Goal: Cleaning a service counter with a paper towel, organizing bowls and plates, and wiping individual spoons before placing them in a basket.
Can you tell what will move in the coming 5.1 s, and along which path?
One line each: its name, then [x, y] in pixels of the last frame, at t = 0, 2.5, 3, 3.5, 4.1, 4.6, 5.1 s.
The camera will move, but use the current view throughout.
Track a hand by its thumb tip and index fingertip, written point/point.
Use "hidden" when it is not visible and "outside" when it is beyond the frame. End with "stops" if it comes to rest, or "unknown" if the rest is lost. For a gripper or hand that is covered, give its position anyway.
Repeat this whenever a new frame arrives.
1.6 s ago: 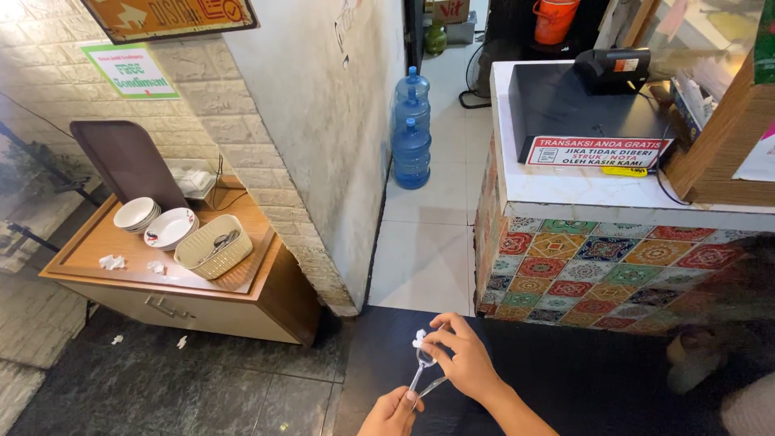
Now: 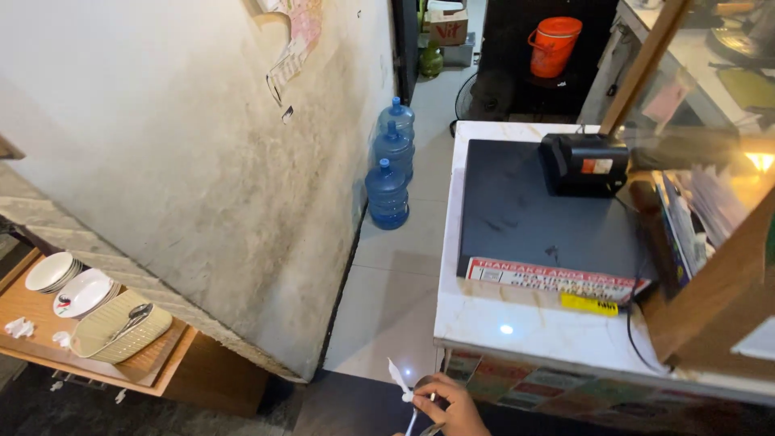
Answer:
crumpled white paper towel: [400, 379] [333, 382] [190, 397] [39, 426] outside outside outside
metal spoon: hidden [344, 385] outside outside outside outside outside
metal spoon: hidden [357, 403] outside outside outside outside [7, 401]
right hand: [417, 401]/[418, 397] [353, 390]/[359, 389] [197, 413]/[201, 412] [65, 432]/[64, 428] outside outside outside

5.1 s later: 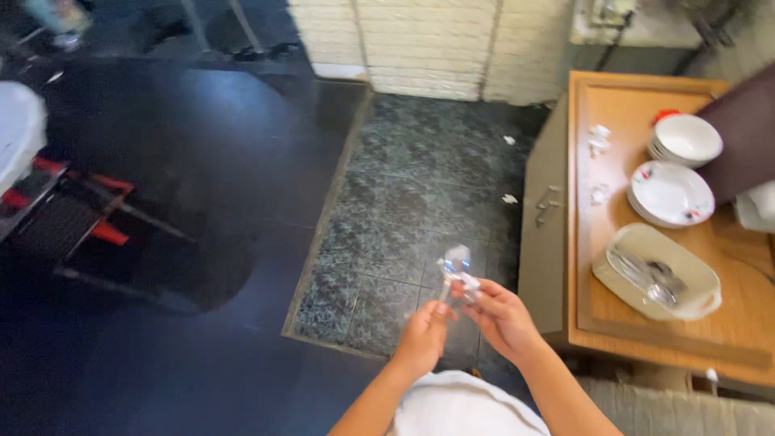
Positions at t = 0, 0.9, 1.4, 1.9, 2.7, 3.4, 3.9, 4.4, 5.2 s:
crumpled white paper towel: [463, 281] hidden hidden hidden [688, 122] [738, 135] [728, 141] [734, 123] outside
metal spoon: [452, 271] [564, 171] [637, 126] [670, 120] [703, 95] stops
metal spoon: [506, 286] [544, 213] [653, 179] [650, 142] [669, 121] [696, 159] [697, 162] [708, 139] [737, 77]
left hand: [446, 307]/[457, 321] [540, 191]/[543, 206] [630, 144]/[623, 156] [655, 129]/[637, 139] [685, 109]/[686, 119] [703, 160]/[706, 168] [695, 159]/[702, 168] [696, 137]/[704, 146] [730, 75]/[721, 82]
right hand: [483, 289]/[468, 278] [569, 197]/[563, 193] [669, 154]/[665, 158] [670, 129]/[666, 134] [671, 119]/[684, 116] [738, 145]/[748, 137] [718, 151]/[727, 146] [724, 128]/[731, 126] [753, 71]/[762, 65]

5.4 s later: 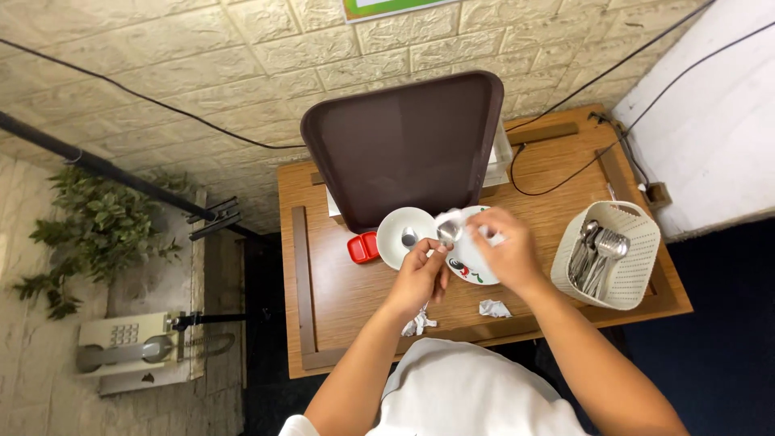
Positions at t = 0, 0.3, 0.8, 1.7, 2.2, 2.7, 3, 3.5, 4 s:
crumpled white paper towel: [467, 223] [465, 203] [450, 206] [460, 260] [448, 274] [574, 242] [642, 242] [594, 245] [632, 216]
metal spoon: [444, 240] [446, 230] [450, 236] [407, 251] [400, 238] [401, 253] stops
left hand: [445, 247]/[450, 253] [439, 239]/[447, 256] [449, 244]/[457, 263] [407, 264]/[407, 261] [398, 249]/[394, 244] [470, 233]/[466, 226] [596, 279]/[593, 272] [574, 279]/[571, 277] [602, 262]/[604, 246]
right hand: [468, 237]/[464, 230] [472, 224]/[467, 210] [464, 225]/[456, 213] [468, 266]/[465, 259] [455, 284]/[453, 278] [580, 253]/[574, 251] [649, 244]/[642, 239] [598, 257]/[588, 245] [633, 228]/[631, 214]

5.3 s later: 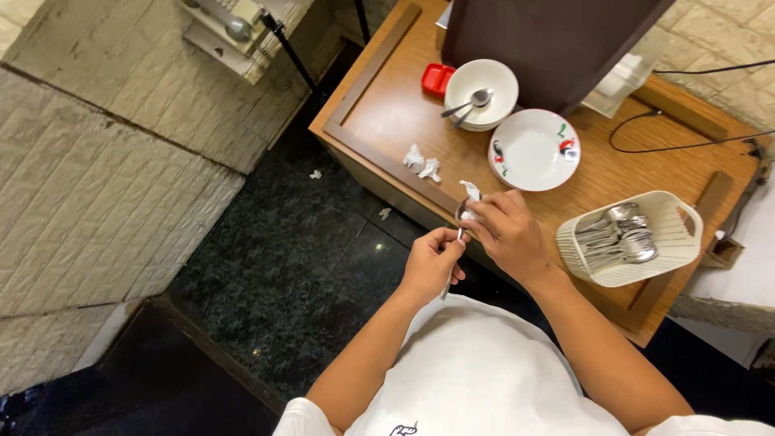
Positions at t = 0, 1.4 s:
crumpled white paper towel: [470, 197] [419, 204]
metal spoon: [459, 239] [399, 238]
left hand: [463, 241]/[469, 241] [397, 257]/[411, 249]
right hand: [466, 224]/[469, 205] [420, 214]/[421, 210]

